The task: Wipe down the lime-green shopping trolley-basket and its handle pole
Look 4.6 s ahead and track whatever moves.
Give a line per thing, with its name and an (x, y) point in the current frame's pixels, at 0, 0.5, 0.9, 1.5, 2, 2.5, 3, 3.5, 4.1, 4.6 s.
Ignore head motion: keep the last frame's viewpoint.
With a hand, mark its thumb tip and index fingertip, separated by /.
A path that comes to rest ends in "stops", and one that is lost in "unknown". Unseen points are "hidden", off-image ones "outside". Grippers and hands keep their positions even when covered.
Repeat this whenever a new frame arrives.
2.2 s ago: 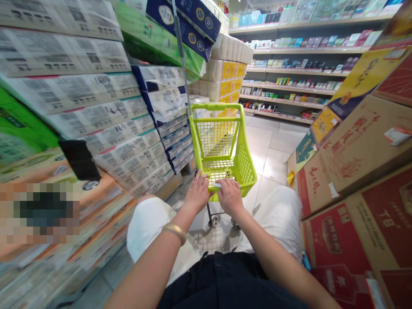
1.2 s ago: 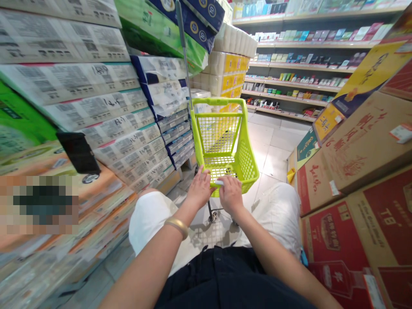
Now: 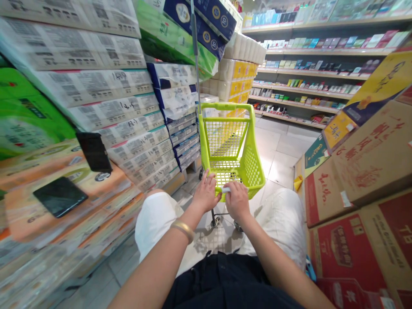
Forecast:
white wipe: (226, 190) (240, 188) (245, 189) (239, 188) (235, 190) (229, 191) (230, 191) (247, 192) (219, 197) (212, 194)
left hand: (220, 193)/(218, 182) (220, 193)/(218, 182) (219, 194)/(217, 182) (218, 194)/(217, 182) (218, 194)/(216, 183) (219, 194)/(217, 183) (217, 194)/(216, 183) (211, 195)/(211, 187) (204, 199)/(210, 185) (211, 196)/(206, 190)
right hand: (230, 191)/(225, 189) (241, 190)/(237, 186) (247, 191)/(242, 186) (239, 191)/(235, 186) (237, 192)/(232, 187) (232, 193)/(227, 188) (234, 192)/(229, 189) (248, 192)/(244, 192) (225, 197)/(217, 195) (215, 193)/(210, 192)

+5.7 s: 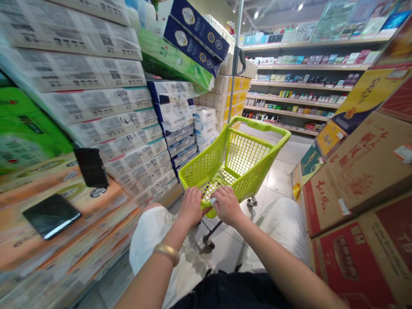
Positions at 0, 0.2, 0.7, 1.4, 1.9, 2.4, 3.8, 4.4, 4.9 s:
lime-green shopping trolley with pole: (232, 166) (232, 166) (231, 166) (231, 165) (230, 165) (230, 165) (229, 165) (226, 164) (223, 164)
white wipe: (213, 201) (217, 199) (214, 205) (224, 195) (221, 199) (214, 206) (230, 187) (231, 180) (233, 175)
left hand: (209, 205)/(203, 200) (209, 206)/(203, 201) (210, 208)/(205, 202) (211, 208)/(205, 202) (211, 208)/(204, 203) (210, 208)/(204, 204) (208, 208)/(202, 202) (198, 205)/(195, 195) (206, 201)/(207, 185)
right hand: (216, 198)/(212, 198) (219, 198)/(215, 198) (216, 204)/(212, 204) (225, 195)/(221, 195) (222, 198)/(219, 198) (216, 204)/(212, 204) (229, 188)/(225, 189) (232, 180)/(228, 179) (237, 176)/(232, 174)

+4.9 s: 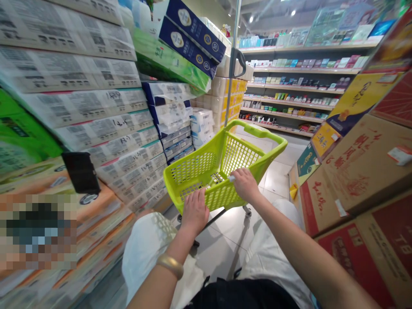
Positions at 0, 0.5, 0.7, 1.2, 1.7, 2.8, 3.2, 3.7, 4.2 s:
white wipe: (232, 179) (218, 186) (240, 173) (224, 182) (214, 188) (225, 183) (226, 183) (231, 183) (226, 186)
left hand: (204, 206)/(205, 189) (201, 206)/(201, 191) (201, 206)/(201, 191) (199, 206)/(200, 191) (197, 207)/(199, 192) (201, 209)/(201, 194) stops
right hand: (235, 179)/(230, 177) (224, 186)/(217, 183) (241, 174)/(236, 173) (226, 183)/(222, 181) (217, 189)/(212, 186) (227, 183)/(222, 184) (227, 184)/(223, 183) (231, 183)/(227, 183) (226, 186)/(222, 186)

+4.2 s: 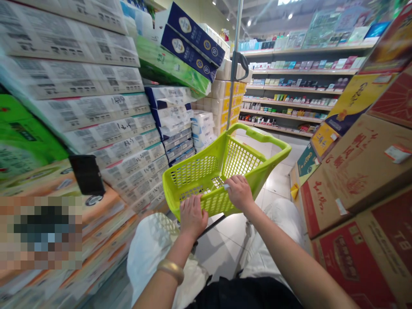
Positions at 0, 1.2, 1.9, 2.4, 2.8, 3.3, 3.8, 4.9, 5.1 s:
lime-green shopping trolley with pole: (221, 172) (220, 173) (218, 173) (218, 174) (215, 175) stops
white wipe: (227, 185) (223, 188) (241, 178) (248, 176) (252, 180) (240, 185) (234, 186) (234, 187) (262, 177)
left hand: (202, 209)/(203, 196) (199, 208)/(200, 198) (190, 202)/(191, 196) (194, 189)/(194, 184) (229, 192)/(230, 182) (229, 193)/(228, 185) (228, 193)/(227, 186) (226, 194)/(225, 188) (223, 196)/(225, 190)
right hand: (227, 186)/(223, 186) (223, 188)/(220, 188) (242, 179)/(239, 178) (251, 176)/(245, 174) (257, 179)/(250, 177) (245, 184)/(237, 181) (238, 185)/(233, 182) (240, 186)/(236, 186) (262, 177)/(256, 177)

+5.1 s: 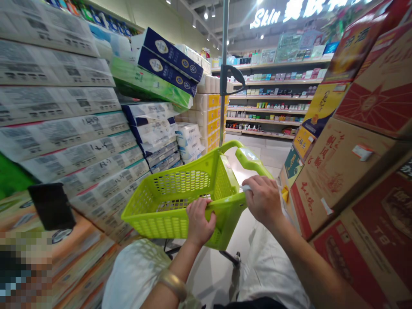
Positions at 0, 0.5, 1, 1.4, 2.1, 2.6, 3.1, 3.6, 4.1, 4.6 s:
lime-green shopping trolley with pole: (197, 193) (198, 195) (198, 194) (197, 193) (198, 192) (197, 192) (197, 192) (199, 192) (205, 189) (214, 181)
white wipe: (247, 189) (240, 194) (232, 200) (223, 205) (236, 199) (223, 203) (215, 204) (259, 192) (251, 195) (249, 171)
left hand: (211, 213)/(212, 205) (211, 213)/(212, 207) (212, 213)/(212, 207) (214, 211)/(212, 206) (211, 212)/(211, 207) (212, 209)/(212, 205) (213, 209)/(211, 206) (209, 205)/(208, 207) (196, 191)/(196, 201) (235, 206)/(232, 203)
right hand: (246, 189)/(241, 189) (242, 194)/(238, 194) (236, 200)/(231, 199) (231, 205)/(224, 202) (241, 199)/(235, 197) (229, 202)/(223, 200) (220, 204)/(218, 205) (259, 191)/(252, 194) (256, 195)/(244, 196) (251, 175)/(243, 172)

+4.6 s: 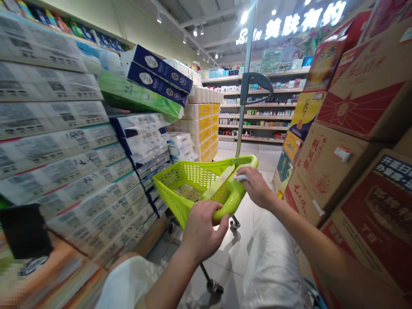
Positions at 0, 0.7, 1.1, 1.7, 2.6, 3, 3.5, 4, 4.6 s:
lime-green shopping trolley with pole: (206, 191) (212, 186) stops
white wipe: (241, 178) (220, 182) (225, 177) (216, 193) (213, 186) (217, 179) (217, 191) (221, 197) (221, 200)
left hand: (228, 216)/(225, 213) (224, 200)/(215, 204) (218, 199)/(208, 204) (213, 197)/(207, 204) (209, 196)/(207, 204) (207, 197)/(206, 205) (206, 197)/(204, 206) stops
right hand: (244, 182)/(235, 180) (224, 181)/(217, 179) (227, 176)/(222, 178) (223, 192)/(216, 191) (214, 183)/(213, 185) (215, 181)/(216, 185) (218, 191)/(215, 192) (225, 199)/(219, 196) (228, 202)/(220, 197)

